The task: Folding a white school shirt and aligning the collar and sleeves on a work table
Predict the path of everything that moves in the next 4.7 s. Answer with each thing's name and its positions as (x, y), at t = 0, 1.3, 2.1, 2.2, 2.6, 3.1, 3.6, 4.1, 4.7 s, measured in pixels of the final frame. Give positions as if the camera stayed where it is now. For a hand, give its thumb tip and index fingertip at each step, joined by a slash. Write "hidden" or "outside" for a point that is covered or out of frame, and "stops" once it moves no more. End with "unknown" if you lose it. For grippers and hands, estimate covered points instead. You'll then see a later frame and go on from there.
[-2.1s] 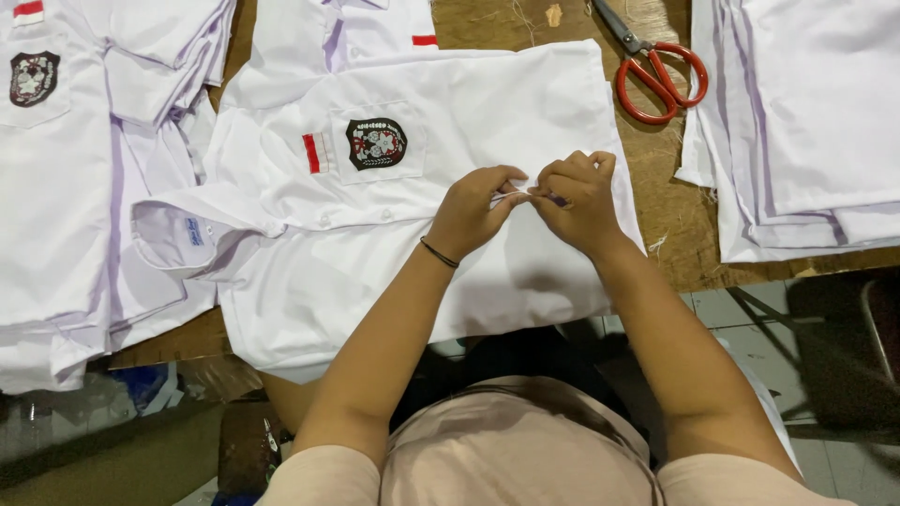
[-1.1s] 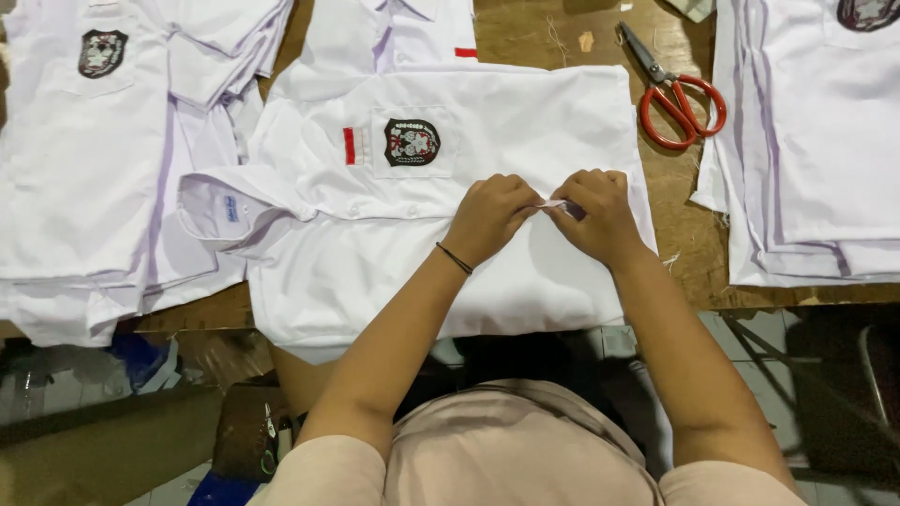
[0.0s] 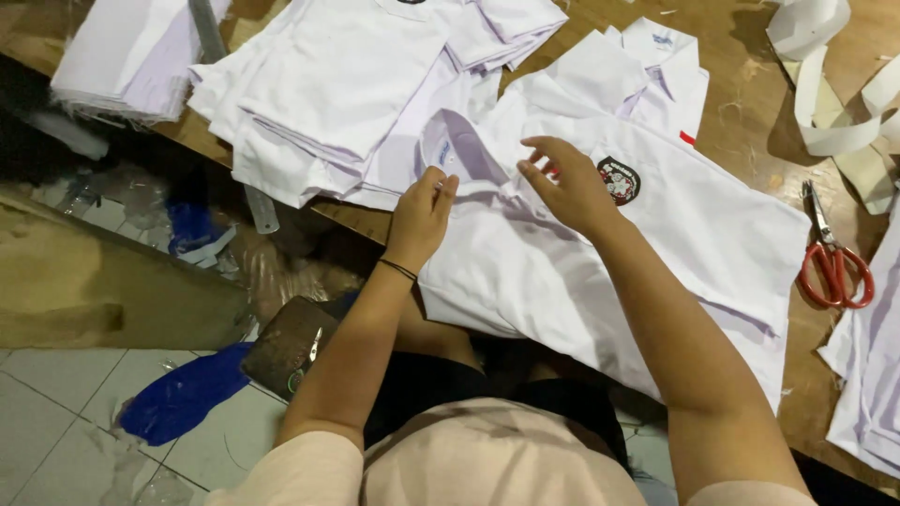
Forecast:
white school shirt with badge: (612, 250) (644, 264) (640, 262) (638, 266) (637, 269) (633, 275) (631, 276) stops
left hand: (455, 179)/(445, 193) (540, 253)/(541, 249) (520, 260)/(521, 245) (515, 261)/(520, 242) (522, 260)/(535, 244) (515, 242)/(509, 227) (505, 253)/(509, 242) (510, 252)/(518, 250) (509, 251)/(515, 266)
right hand: (523, 168)/(525, 142) (587, 252)/(587, 252) (600, 238)/(603, 254) (599, 239)/(602, 257) (601, 233)/(610, 250) (615, 227)/(621, 239) (613, 226)/(622, 236) (618, 216)/(629, 226) (618, 226)/(627, 234)

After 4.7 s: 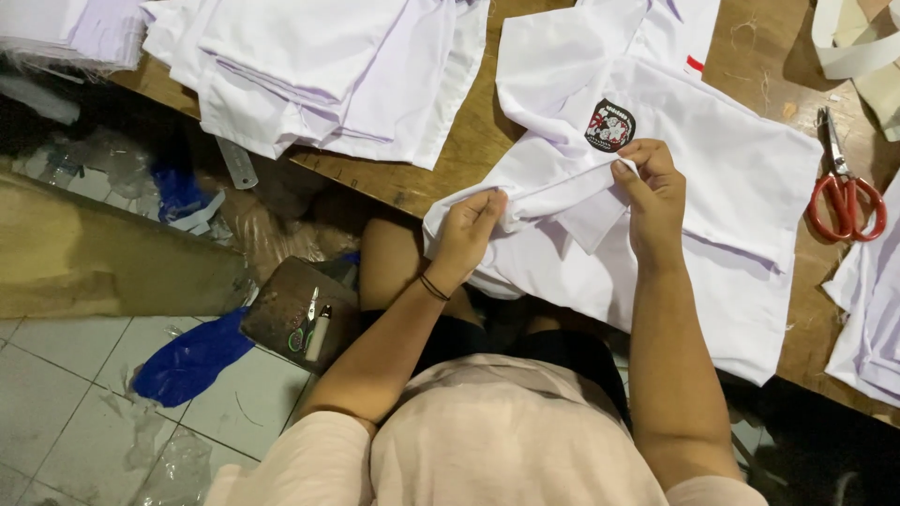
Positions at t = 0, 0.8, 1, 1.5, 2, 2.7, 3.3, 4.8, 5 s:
left hand: (500, 196)/(506, 212) (563, 185)/(551, 139) (551, 167)/(556, 160) (500, 135)/(505, 143) (480, 142)/(477, 148) (503, 166)/(517, 129) (454, 183)/(515, 142) (489, 182)/(490, 163) (484, 179)/(487, 169)
right hand: (615, 161)/(625, 170) (582, 164)/(600, 149) (563, 176)/(609, 144) (574, 173)/(572, 178) (594, 164)/(588, 182) (534, 195)/(544, 150) (616, 150)/(603, 143) (585, 102)/(638, 133) (563, 106)/(618, 135)

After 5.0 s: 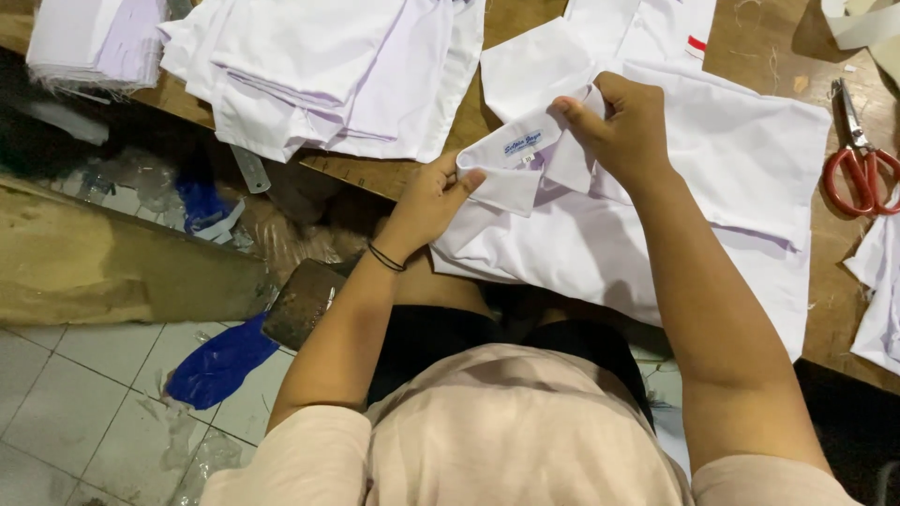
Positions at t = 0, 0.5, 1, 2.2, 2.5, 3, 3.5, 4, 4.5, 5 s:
left hand: (482, 171)/(486, 162) (491, 191)/(464, 133) (526, 216)/(514, 177) (532, 205)/(530, 204) (531, 205)/(526, 192) (534, 199)/(528, 205) (442, 158)/(458, 185) (521, 194)/(519, 190) (526, 186)/(528, 159) (551, 178)/(530, 171)
right hand: (556, 96)/(614, 121) (565, 105)/(580, 90) (530, 196)/(547, 207) (576, 196)/(583, 213) (578, 195)/(584, 209) (579, 193)/(584, 209) (598, 193)/(596, 204) (585, 192)/(584, 203) (562, 197)/(566, 206) (549, 196)/(563, 219)

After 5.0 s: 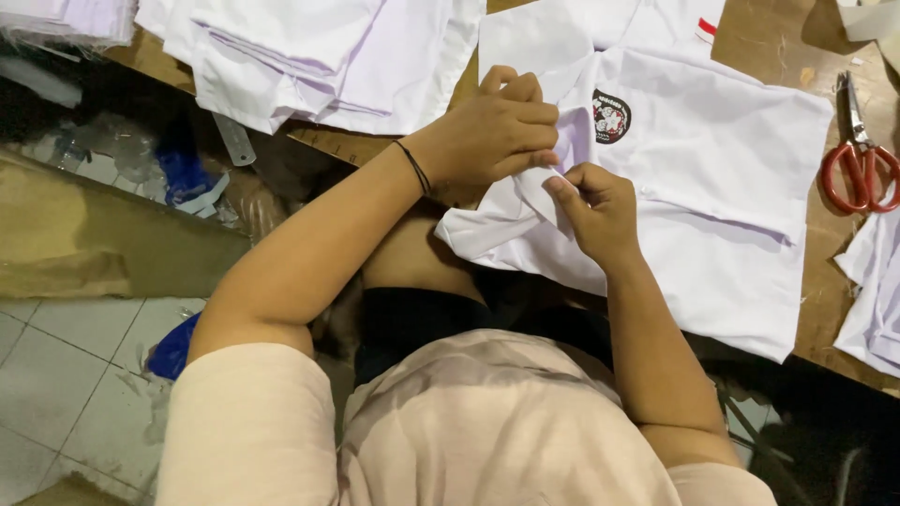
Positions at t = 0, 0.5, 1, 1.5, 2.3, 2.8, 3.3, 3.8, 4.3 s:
left hand: (556, 159)/(533, 152) (519, 169)/(503, 147) (475, 166)/(461, 187) (494, 170)/(494, 186) (477, 175)/(448, 179) (457, 172)/(436, 155) (485, 181)/(479, 157) (490, 141)/(467, 148) (468, 125)/(450, 132)
right hand: (551, 179)/(564, 203) (528, 216)/(545, 214) (521, 218)/(517, 204) (561, 148)/(569, 86) (599, 107)/(583, 111) (551, 85)/(612, 120) (514, 110)/(588, 118) (559, 96)/(554, 90) (793, 180)/(844, 183)

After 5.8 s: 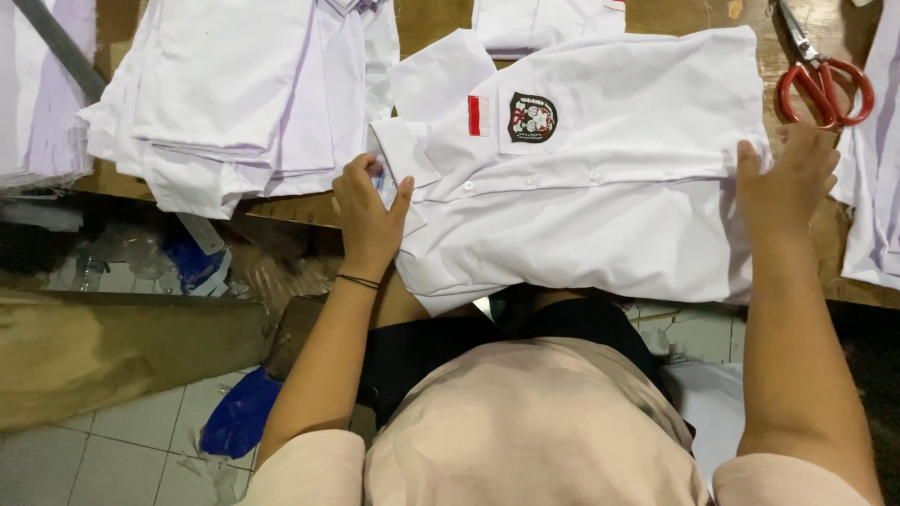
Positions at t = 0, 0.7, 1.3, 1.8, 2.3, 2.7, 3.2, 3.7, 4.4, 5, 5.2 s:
white school shirt with badge: (565, 180) (561, 185) (555, 198) (562, 198) (557, 197) (556, 195) (557, 193) (562, 193) (553, 194) stops
left hand: (409, 180)/(374, 161) (395, 172)/(366, 150) (377, 177)/(388, 144) (356, 144)/(377, 126) (354, 146)/(370, 134) (358, 151)/(366, 140) (356, 151)/(360, 138) (352, 215)/(353, 204) (359, 201)/(366, 152) (388, 202)/(380, 162) (385, 202)/(370, 160)
right hand: (746, 149)/(781, 138) (682, 143)/(698, 128) (419, 167)/(421, 109) (407, 189)/(400, 130) (409, 217)/(383, 174) (431, 222)/(389, 195) (432, 214)/(395, 198) (405, 200)/(404, 196) (408, 199)/(382, 176) (411, 200)/(388, 183) (417, 202)/(396, 182)

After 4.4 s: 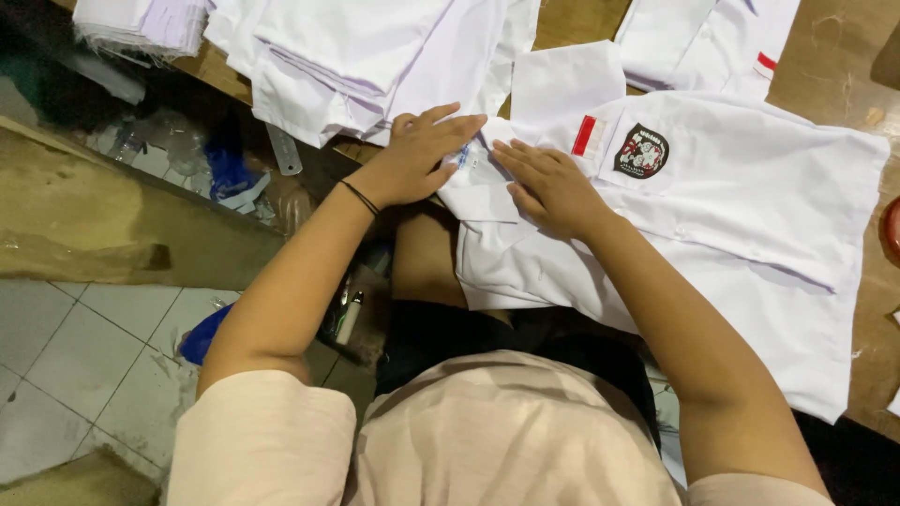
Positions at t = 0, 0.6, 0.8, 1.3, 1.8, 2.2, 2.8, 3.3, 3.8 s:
white school shirt with badge: (658, 232) (655, 233) (656, 232) (657, 232) (672, 241) (717, 256) (689, 277) (751, 264) (751, 282)
left hand: (456, 172)/(483, 127) (485, 183)/(489, 141) (484, 182)/(483, 137) (449, 213)/(430, 200) (489, 193)/(473, 185) (537, 218)/(539, 222) (737, 53)/outside (840, 10)/outside (669, 150)/(636, 135)
right hand: (510, 188)/(492, 156) (510, 189)/(492, 165) (518, 193)/(502, 167) (539, 186)/(533, 162) (547, 194)/(537, 166) (641, 153)/(668, 43) outside outside outside

